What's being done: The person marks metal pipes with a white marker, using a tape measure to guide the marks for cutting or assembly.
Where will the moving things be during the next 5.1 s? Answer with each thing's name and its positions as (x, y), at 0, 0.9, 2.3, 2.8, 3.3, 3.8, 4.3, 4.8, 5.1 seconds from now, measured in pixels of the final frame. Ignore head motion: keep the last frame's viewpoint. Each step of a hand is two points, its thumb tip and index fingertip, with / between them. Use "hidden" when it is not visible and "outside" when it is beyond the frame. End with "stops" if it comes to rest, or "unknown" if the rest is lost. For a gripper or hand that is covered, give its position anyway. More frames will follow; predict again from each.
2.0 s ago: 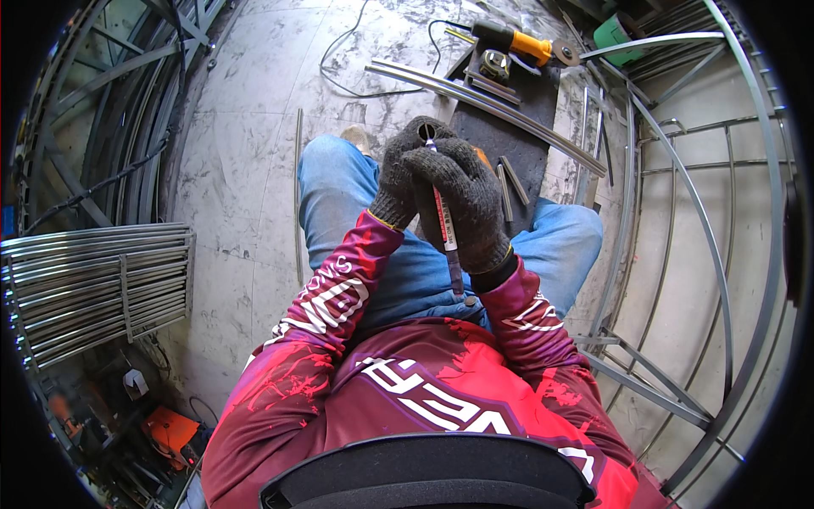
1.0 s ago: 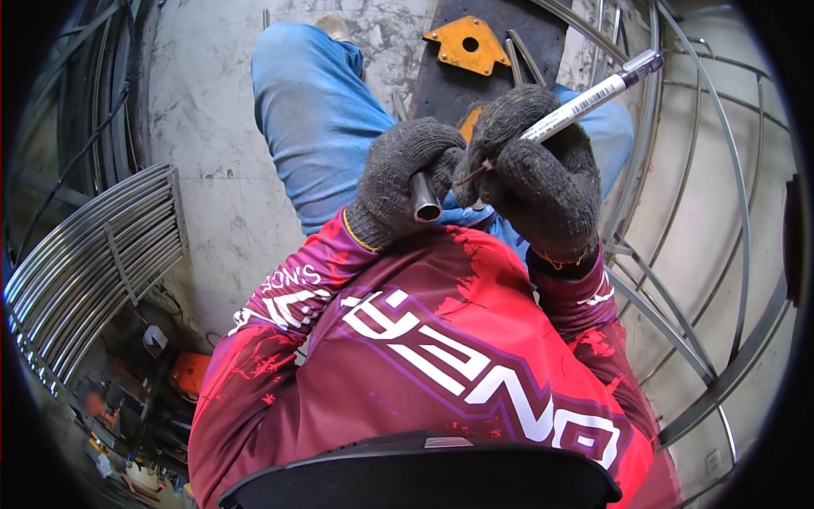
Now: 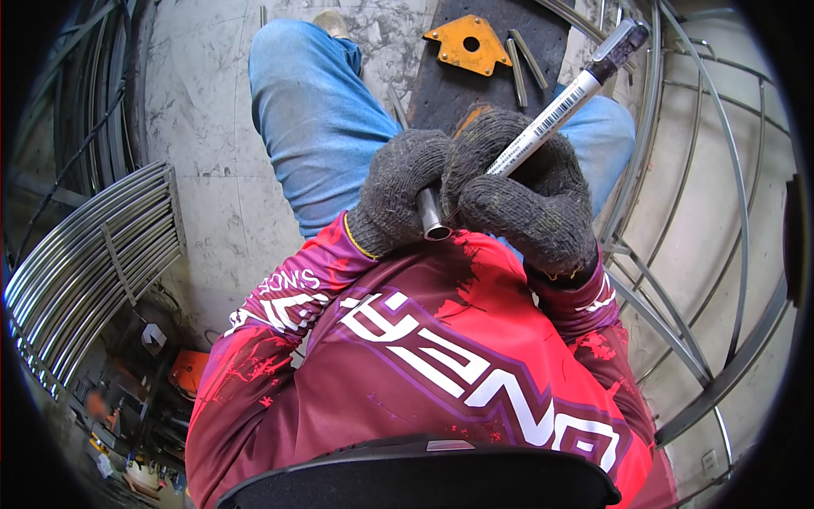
white marker pen: (549, 117) (553, 118) (555, 121) (555, 122) (556, 124) (557, 124) (563, 127) (560, 133) (642, 119)
long steel pipe: (430, 210) (434, 209) (434, 208) (435, 206) (434, 205) (434, 206) (435, 205) (434, 206) (436, 191)
left hand: (463, 192)/(456, 153) (466, 190)/(462, 153) (469, 193)/(462, 154) (466, 190)/(459, 148) (470, 193)/(459, 149) (467, 191)/(457, 147) (465, 189)/(459, 149) (466, 194)/(460, 151) (474, 174)/(471, 147)
right hand: (482, 199)/(451, 178) (480, 204)/(452, 178) (481, 206)/(458, 179) (484, 195)/(456, 176) (477, 198)/(452, 183) (483, 197)/(451, 180) (491, 198)/(462, 178) (492, 206)/(465, 182) (580, 126)/(573, 95)

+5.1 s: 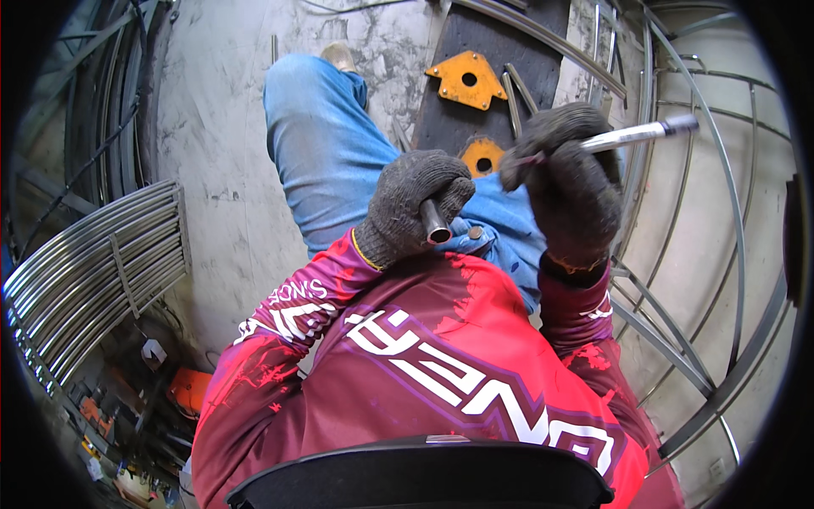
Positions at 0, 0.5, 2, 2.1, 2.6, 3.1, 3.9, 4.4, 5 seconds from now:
white marker pen: (613, 139) (579, 156) (599, 180) (598, 179) (595, 176) (603, 178) (507, 132) (570, 163) (625, 197)
long steel pipe: (431, 216) (365, 78) (493, 42) (494, 42) (490, 31) (486, 21) (477, 9) stops
long steel pipe: (275, 48) (275, 48) (275, 48) (275, 48) (275, 48) (275, 48) (275, 48) (275, 48) (265, 112)
left hand: (467, 201)/(463, 176) (402, 76)/(395, 87) (542, 83)/(546, 70) (540, 79)/(548, 68) (521, 48)/(521, 41) (484, 22)/(481, 15) (554, 191)/(558, 184) (558, 180)/(567, 172) (274, 121)/(275, 128)
right hand: (557, 151)/(550, 124) (562, 124)/(564, 115) (608, 145)/(613, 139) (606, 144)/(610, 139) (602, 139)/(608, 135) (608, 139)/(613, 134) (473, 140)/(469, 122) (524, 141)/(523, 127) (624, 161)/(628, 148)

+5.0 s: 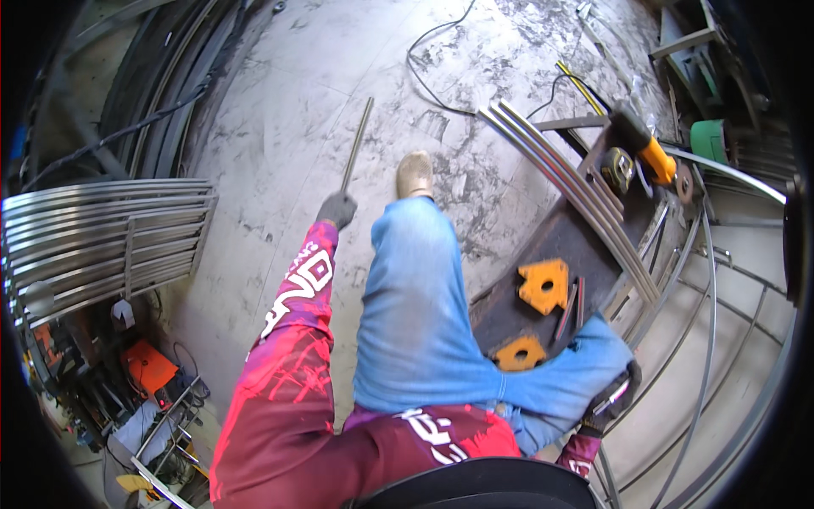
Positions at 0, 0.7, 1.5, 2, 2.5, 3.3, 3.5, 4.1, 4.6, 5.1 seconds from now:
white marker pen: (614, 397) (637, 388) (608, 362) (607, 373) (609, 362) (604, 365) (605, 364) (610, 368) (578, 305) (597, 293)
long steel pipe: (346, 185) (337, 197) (389, 117) (281, 41) (271, 98) (566, 219) (559, 228) (527, 226) (518, 244) (534, 271)
short steel pipe piece: (580, 303) (580, 303) (580, 303) (580, 303) (580, 303) (580, 303) (580, 303) (580, 303) (580, 303) (598, 289)
left hand: (353, 201)/(348, 204) (340, 201)/(334, 201) (423, 120)/(419, 125) outside (156, 83)/(177, 85) (572, 243)/(567, 223) (563, 244)/(560, 234) (531, 239)/(530, 229) (530, 250)/(527, 242) (552, 277)/(555, 262)
right hand: (626, 373)/(634, 363) (635, 368)/(644, 359) (614, 348)/(630, 342) (616, 357)/(628, 353) (617, 346)/(631, 341) (614, 351)/(626, 345) (614, 349)/(626, 344) (621, 345)/(631, 340) (587, 303)/(593, 285) (598, 292)/(601, 281)

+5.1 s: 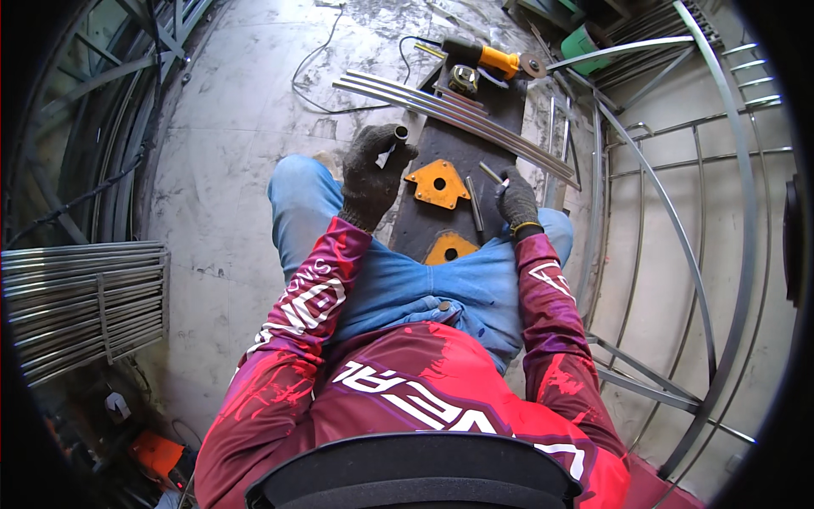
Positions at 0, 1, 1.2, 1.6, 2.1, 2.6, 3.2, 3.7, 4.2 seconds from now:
white marker pen: (504, 187) (500, 180) (500, 176) (497, 173) (497, 174) (502, 173) (501, 173) (500, 171) (497, 168)
long steel pipe: (389, 149) (411, 172) (410, 169) (415, 171) (416, 172) (418, 173) (417, 173) (417, 173) (420, 167)
short steel pipe piece: (492, 174) (448, 153) stops
left hand: (408, 149)/(400, 133) (435, 172)/(432, 151) (435, 166)/(432, 137) (438, 163)/(439, 137) (443, 167)/(440, 142) (440, 167)/(441, 140) (444, 166)/(442, 140) (444, 168)/(443, 142) (433, 160)/(439, 140)
right hand: (503, 185)/(502, 176) (491, 160)/(477, 138) (488, 156)/(473, 135) (491, 152)/(472, 131) (490, 154)/(473, 133) (493, 154)/(478, 131) (502, 148)/(473, 130) (495, 150)/(473, 130) (486, 148)/(472, 132)

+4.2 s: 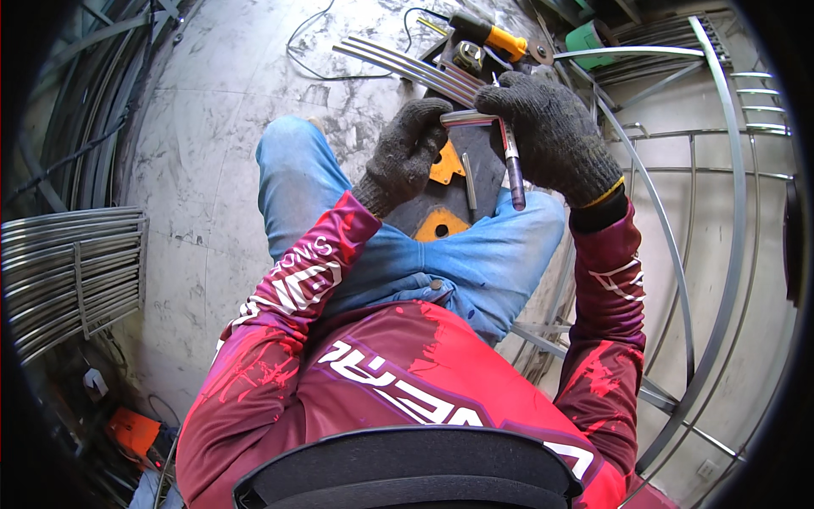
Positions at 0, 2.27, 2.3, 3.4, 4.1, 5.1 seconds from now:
white marker pen: (510, 148) (515, 198) (516, 197) (468, 184) (467, 183) (457, 182)
long steel pipe: (426, 137) (404, 131) (405, 128) (408, 72) (424, 42) (411, 90)
short steel pipe piece: (469, 118) (495, 169) (495, 168) (474, 162) (473, 162) (465, 161)
left hand: (440, 132)/(449, 112) (408, 115)/(417, 96) (407, 113)/(417, 95) (423, 59)/(419, 59) outside/(455, 2) (444, 25)/(435, 31)
right hand: (500, 125)/(488, 106) (506, 186)/(508, 171) (505, 185)/(508, 170) (476, 178)/(481, 171) (472, 183)/(482, 169) (471, 175)/(473, 169)

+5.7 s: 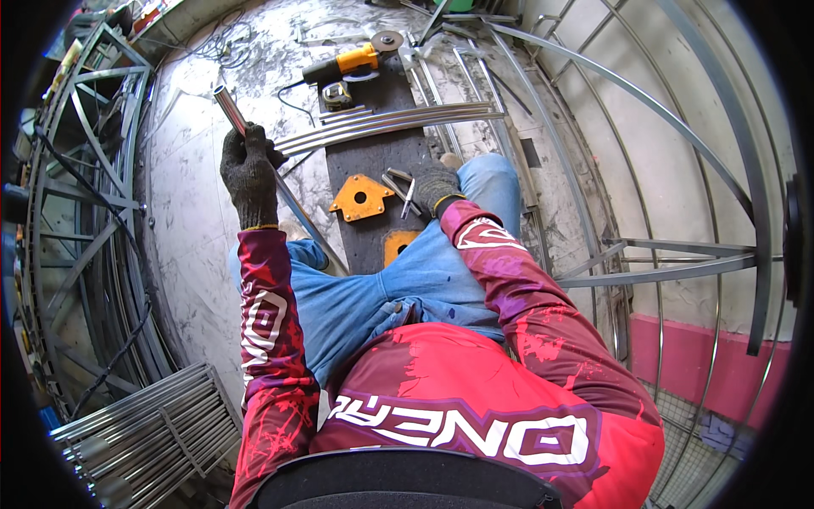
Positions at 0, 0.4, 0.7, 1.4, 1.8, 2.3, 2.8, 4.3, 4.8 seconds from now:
white marker pen: (408, 196) (400, 195) (417, 196) (414, 196) (415, 196) (418, 194) (419, 194) (419, 179) (429, 169)
long steel pipe: (276, 179) (267, 184) (285, 173) (286, 181) (292, 177) (312, 189) stops
left hand: (255, 125)/(259, 129) (246, 134)/(250, 137) (275, 128)/(274, 125) (272, 134)/(274, 133) (290, 155)/(293, 153) (323, 184)/(314, 174) (317, 184)/(310, 179) (319, 191)/(309, 186) (314, 182)/(310, 188)
right hand: (417, 184)/(416, 175) (404, 187)/(407, 177) (420, 191)/(421, 175) (421, 189)/(420, 173) (422, 189)/(421, 175) (424, 183)/(423, 173) (423, 184)/(423, 171) (425, 170)/(423, 154) (437, 162)/(427, 147)

